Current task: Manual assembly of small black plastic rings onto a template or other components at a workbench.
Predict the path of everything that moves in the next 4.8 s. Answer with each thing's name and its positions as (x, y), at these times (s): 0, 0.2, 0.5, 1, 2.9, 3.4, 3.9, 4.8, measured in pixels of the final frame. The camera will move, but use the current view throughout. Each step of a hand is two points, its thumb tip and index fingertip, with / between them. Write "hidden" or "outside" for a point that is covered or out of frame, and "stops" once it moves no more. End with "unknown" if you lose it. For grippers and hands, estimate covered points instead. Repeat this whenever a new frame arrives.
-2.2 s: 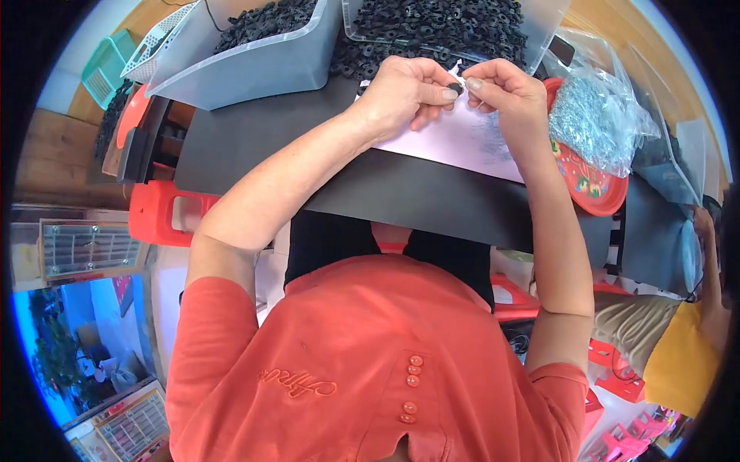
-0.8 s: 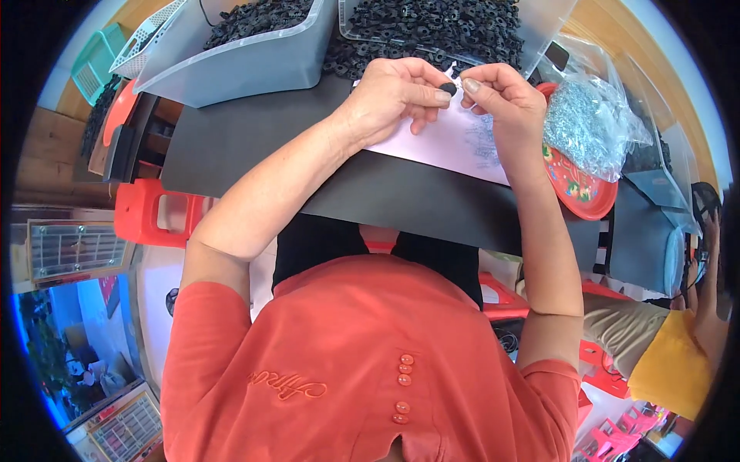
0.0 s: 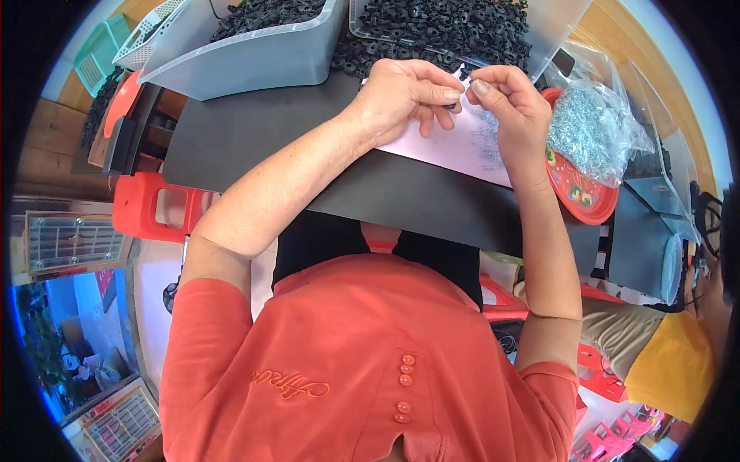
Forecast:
small black plastic ring: (451, 104) (447, 95) (452, 102) (433, 76) (411, 46) (444, 70) (448, 82) (445, 90)
left hand: (455, 93)/(456, 92) (453, 101)/(455, 93) (452, 108)/(453, 100) (435, 81)/(434, 75) (402, 40)/(409, 45) (437, 68)/(440, 70) (446, 83)/(446, 83) (443, 92)/(442, 93)
right hand: (479, 85)/(476, 78) (476, 86)/(473, 82) (471, 90)/(468, 84) (453, 99)/(447, 76) (393, 100)/(389, 88) (461, 72)/(457, 73) (465, 77)/(463, 85) (458, 89)/(453, 94)

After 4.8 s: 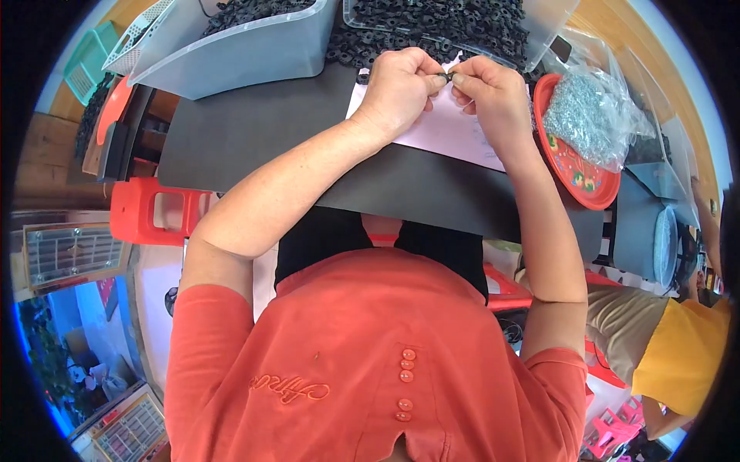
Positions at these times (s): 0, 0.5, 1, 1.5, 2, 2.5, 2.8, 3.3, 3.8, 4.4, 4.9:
small black plastic ring: hidden hidden hidden hidden hidden hidden hidden hidden (484, 76) (481, 84) (465, 73)
left hand: (443, 79)/(442, 81) (442, 83)/(439, 83) (439, 62)/(438, 67) (453, 68)/(449, 79) outside (475, 68)/(471, 65) (500, 40)/(492, 36) (496, 80)/(512, 78) (471, 79)/(477, 73) (482, 85)/(477, 83) (465, 72)/(460, 67)
right hand: (458, 76)/(453, 82) (458, 82)/(456, 78) (439, 78)/(456, 61) (439, 85)/(460, 72) (576, 47)/(577, 37) (515, 65)/(509, 60) (511, 57)/(503, 45) (573, 65)/(566, 59) (540, 64)/(535, 63) (510, 69)/(505, 69) (485, 75)/(478, 74)

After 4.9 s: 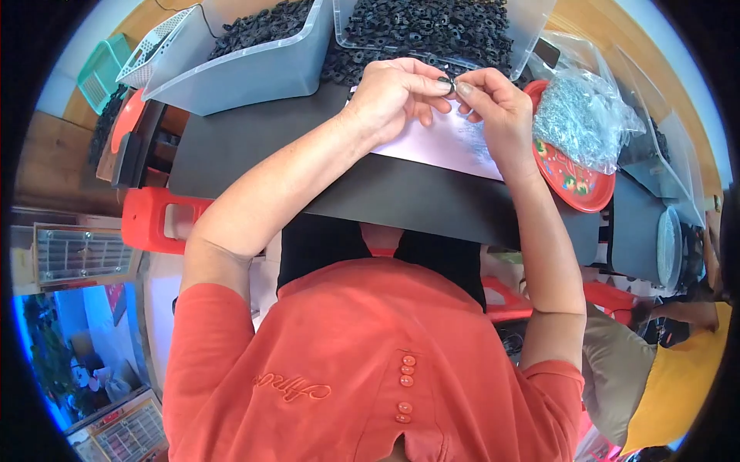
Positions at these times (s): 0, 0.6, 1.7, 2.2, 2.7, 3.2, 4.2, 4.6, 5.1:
small black plastic ring: (446, 84) (437, 101) hidden (412, 61) (429, 85) (430, 90) (432, 94) stops
left hand: (445, 84)/(441, 79) (440, 111)/(438, 106) (381, 20)/(390, 22) (411, 61)/(411, 66) (428, 87)/(427, 89) (432, 92)/(431, 93) (431, 98)/(430, 99) stops
right hand: (465, 84)/(460, 85) (456, 96)/(452, 88) (388, 107)/(374, 101) (459, 102)/(456, 94) (462, 109)/(459, 101) (460, 98)/(457, 95) (481, 98)/(474, 93) (470, 101)/(461, 96) (455, 100)/(453, 94)

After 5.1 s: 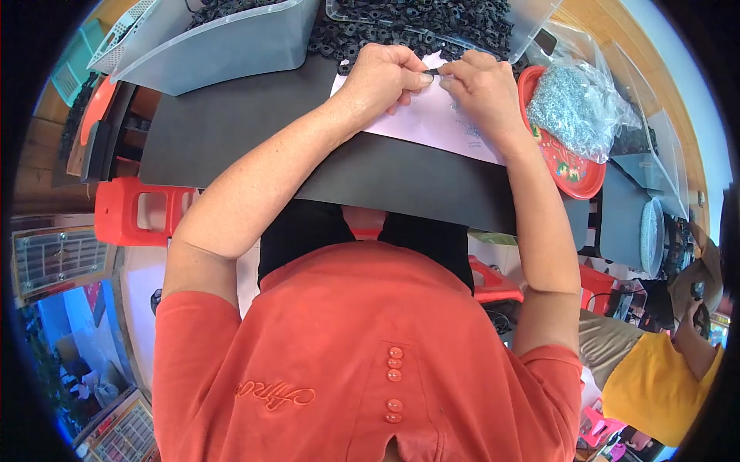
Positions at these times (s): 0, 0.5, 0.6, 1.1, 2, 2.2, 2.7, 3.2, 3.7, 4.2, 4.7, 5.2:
small black plastic ring: (430, 74) (430, 74) (430, 73) (435, 73) (416, 51) (391, 30) (412, 46) (420, 60) (427, 67) (424, 64) (424, 69) (423, 53)
left hand: (429, 80)/(426, 81) (430, 81)/(427, 81) (430, 81)/(428, 80) (435, 77)/(433, 77) (413, 50)/(414, 53) (388, 29)/(391, 34) (409, 44)/(409, 48) (420, 62)/(420, 64) (428, 70)/(426, 70) (422, 68)/(421, 69) (421, 73)/(418, 71) (420, 59)/(418, 59)
right hand: (450, 79)/(448, 73) (444, 78)/(447, 75) (448, 74)/(449, 68) (452, 63)/(443, 65) (464, 65)/(461, 66) (450, 89)/(451, 88) (435, 73)/(443, 66) (442, 56)/(441, 56) (440, 56)/(438, 58) (440, 64)/(431, 65) (439, 67)/(433, 67) (430, 63)/(435, 51)

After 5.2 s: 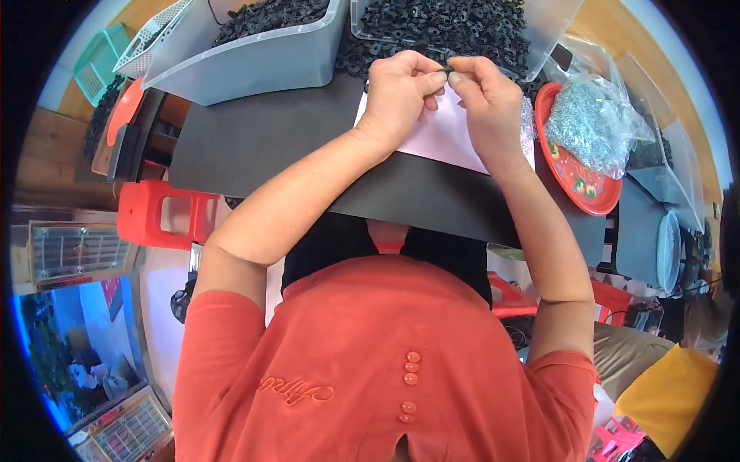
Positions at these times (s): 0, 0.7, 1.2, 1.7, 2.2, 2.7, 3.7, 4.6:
small black plastic ring: hidden hidden hidden hidden hidden (494, 54) (448, 57) (458, 84)
left hand: (442, 78)/(441, 79) (442, 57)/(445, 65) (431, 42)/(434, 33) (459, 84)/(462, 79) (473, 84)/(480, 80) (492, 54)/(484, 59) (442, 54)/(441, 58) (454, 73)/(452, 73)
right hand: (452, 82)/(457, 70) (437, 82)/(458, 50) (551, 55)/(543, 46) (524, 64)/(518, 60) (533, 63)/(526, 58) (512, 61)/(502, 51) (480, 67)/(476, 67) (479, 63)/(473, 57)

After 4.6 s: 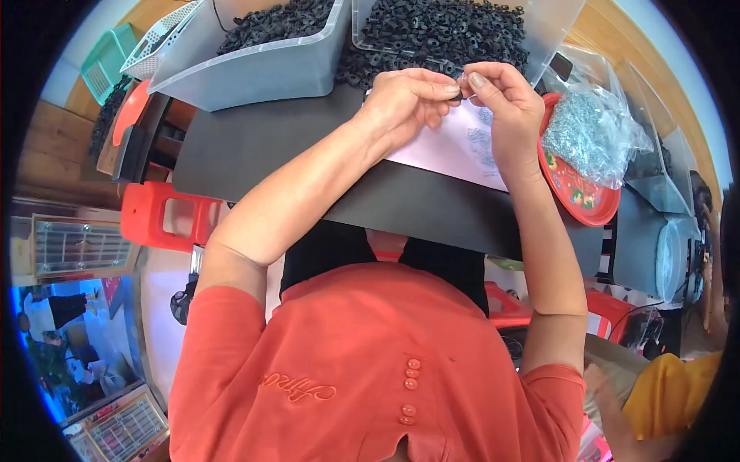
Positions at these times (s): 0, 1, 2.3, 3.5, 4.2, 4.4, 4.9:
small black plastic ring: (456, 96) (454, 109) (440, 63) (421, 50) (442, 67) (452, 78) (451, 86)
left hand: (451, 85)/(450, 85) (458, 117)/(458, 94) (435, 59)/(435, 62) (416, 49)/(419, 52) (436, 65)/(440, 67) (448, 77)/(448, 79) (450, 84)/(447, 88)
right hand: (476, 76)/(471, 69) (460, 98)/(456, 94) (473, 91)/(474, 90) (409, 94)/(409, 90) (465, 69)/(459, 74) (468, 69)/(461, 75) (463, 80)/(458, 87)

